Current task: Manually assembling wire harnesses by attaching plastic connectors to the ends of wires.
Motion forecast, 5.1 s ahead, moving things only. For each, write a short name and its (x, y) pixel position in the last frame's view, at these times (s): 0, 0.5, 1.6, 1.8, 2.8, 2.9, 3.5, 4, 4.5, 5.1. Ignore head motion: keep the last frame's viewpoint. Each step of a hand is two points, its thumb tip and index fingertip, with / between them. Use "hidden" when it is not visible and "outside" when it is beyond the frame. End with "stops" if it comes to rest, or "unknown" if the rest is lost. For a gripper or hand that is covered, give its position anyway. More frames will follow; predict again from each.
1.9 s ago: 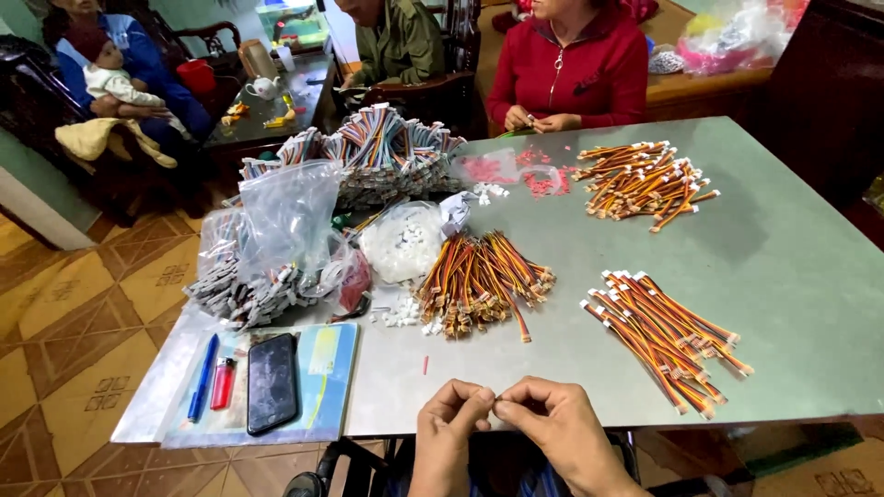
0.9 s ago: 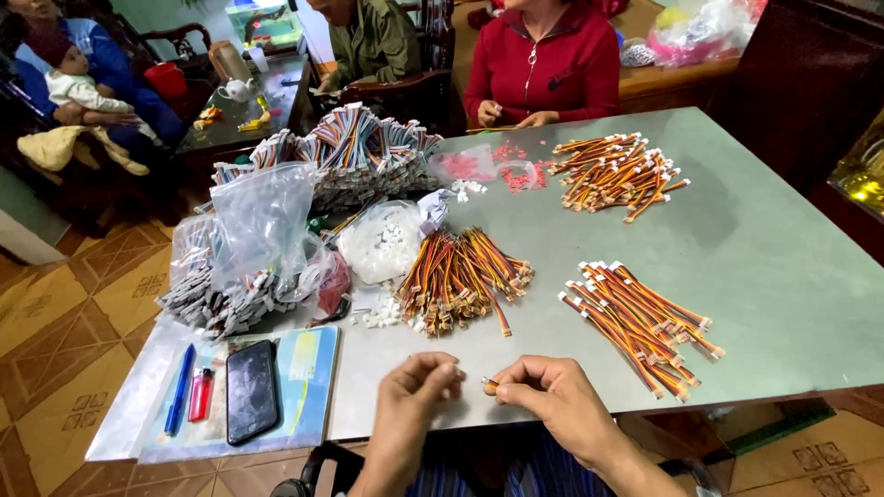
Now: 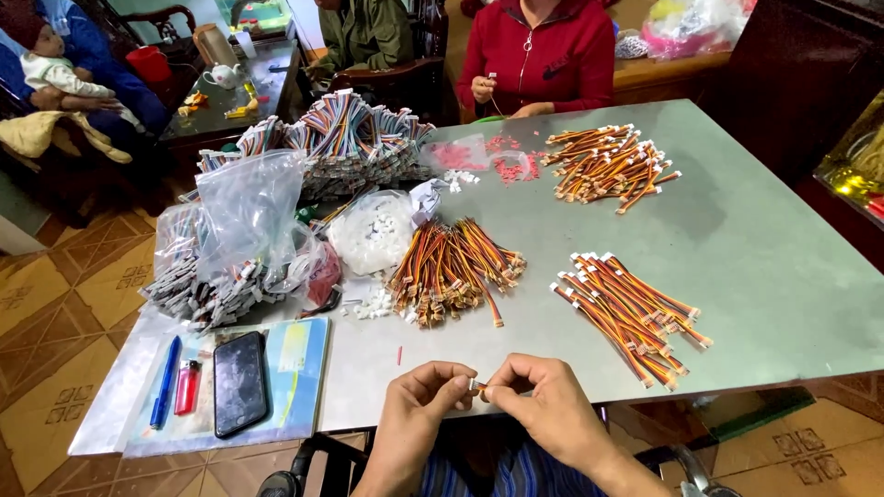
right hand: (487, 388)/(493, 404) (488, 398)/(494, 409) (480, 384)/(481, 398) (480, 385)/(482, 400) (483, 382)/(486, 391) (480, 386)/(486, 390) (478, 388)/(488, 396) (475, 387)/(483, 396) (475, 390)/(484, 397) (478, 379)/(482, 389)

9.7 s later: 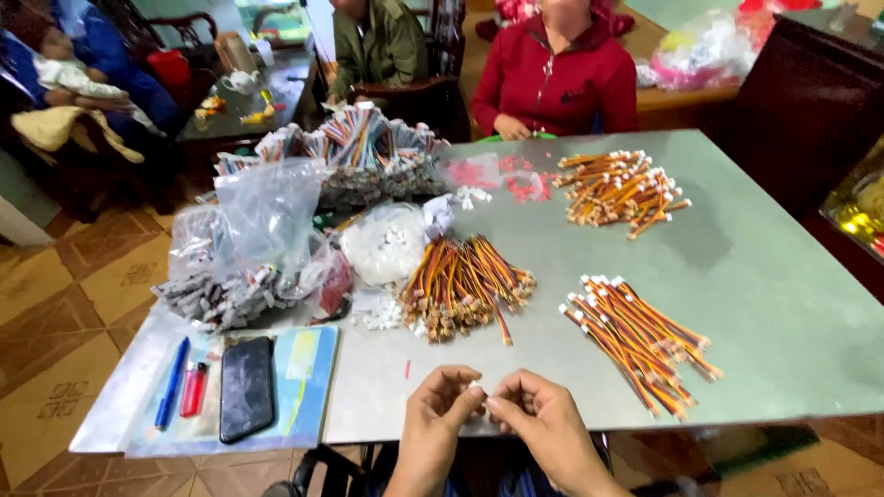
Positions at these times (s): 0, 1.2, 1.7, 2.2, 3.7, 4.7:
orange-red-black wire harness: (488, 402) (487, 399) (487, 399) (518, 443) (523, 439) (490, 403)

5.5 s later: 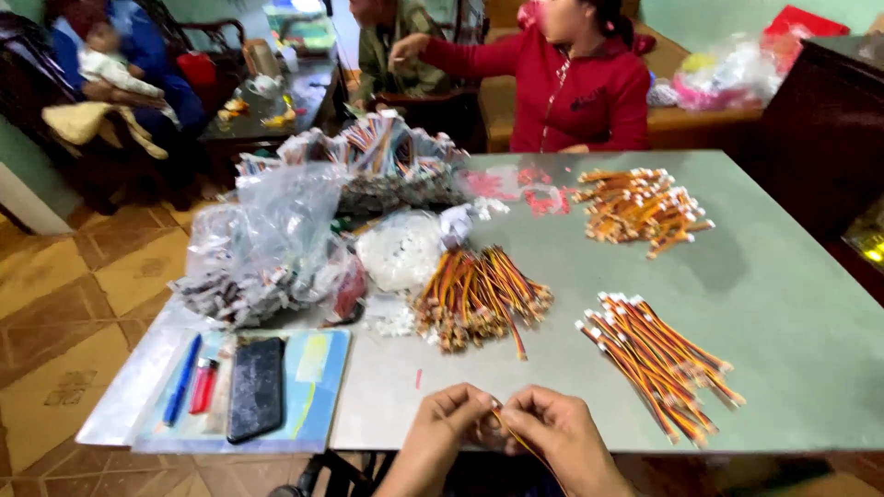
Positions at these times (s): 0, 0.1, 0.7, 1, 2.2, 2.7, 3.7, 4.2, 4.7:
orange-red-black wire harness: (528, 447) (537, 450) (539, 462) (538, 461) (529, 460) (535, 455) (510, 421) (547, 415) (593, 423)
small white plastic connector: (495, 405) (496, 405) (498, 405) (498, 404) (496, 402) (499, 401) (517, 388) (526, 382) (561, 366)
left hand: (493, 398)/(494, 412) (493, 397)/(495, 414) (495, 395)/(499, 420) (494, 393)/(500, 419) (501, 406)/(504, 394) (498, 400)/(505, 396) (502, 399)/(504, 415) (515, 379)/(520, 376) (502, 361)/(504, 359)
right hand: (501, 412)/(504, 423) (502, 409)/(507, 423) (505, 409)/(506, 428) (504, 411)/(505, 428) (503, 416)/(510, 432) (506, 417)/(513, 431) (505, 412)/(508, 426) (535, 391)/(536, 399) (566, 376)/(569, 389)

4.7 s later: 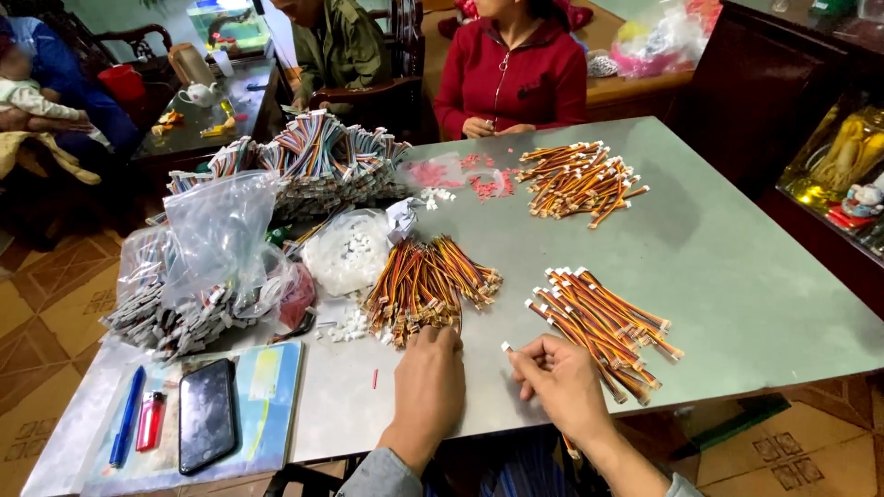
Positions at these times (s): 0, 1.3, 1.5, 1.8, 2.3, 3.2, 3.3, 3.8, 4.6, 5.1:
orange-red-black wire harness: (540, 398) (512, 419) (517, 421) (514, 423) (512, 429) (497, 447) (504, 445) (486, 453) (500, 449) (505, 442)
small white plastic connector: (506, 347) (472, 372) (473, 370) (472, 372) (467, 379) (451, 395) (451, 395) (450, 395) (451, 396) (463, 399)
orange-red-black wire harness: (454, 312) (446, 337) (466, 337) (460, 338) (458, 341) (454, 351) (455, 351) (456, 350) (456, 351) (463, 354)
left hand: (452, 350)/(455, 347) (442, 380)/(458, 379) (440, 386)/(464, 377) (439, 386)/(461, 384) (458, 387)/(459, 362) (458, 401)/(458, 385) stops
right hand: (511, 355)/(515, 368) (477, 386)/(480, 392) (481, 381)/(482, 389) (481, 382)/(483, 391) (474, 390)/(476, 398) (463, 404)/(469, 421) (464, 403)/(468, 420) (459, 411)/(465, 424) (463, 409)/(469, 421) (466, 408)/(476, 422)

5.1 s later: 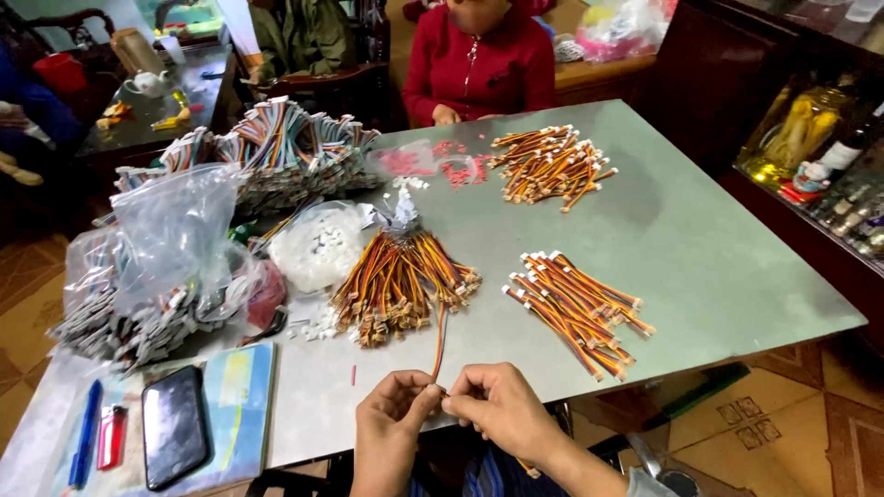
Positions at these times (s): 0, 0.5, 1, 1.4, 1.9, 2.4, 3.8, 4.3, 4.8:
orange-red-black wire harness: (486, 432) (568, 316) hidden hidden hidden hidden hidden hidden hidden
orange-red-black wire harness: (441, 347) (437, 356) (429, 349) (433, 364) (420, 377) (434, 368) (454, 357) (477, 357) (479, 369)
left hand: (436, 389)/(434, 384) (442, 385)/(421, 381) (413, 391)/(399, 386) (395, 390)/(394, 393) (415, 417)/(411, 410) (441, 407)/(416, 395) (437, 406)/(420, 374) unknown
right hand: (445, 402)/(456, 415) (533, 296)/(533, 302) (543, 335)/(574, 267) (559, 327)/(586, 273) (561, 317)/(588, 271) (437, 403)/(439, 400) (438, 401)/(437, 403) (469, 358)/(470, 368) (470, 363)/(473, 377)

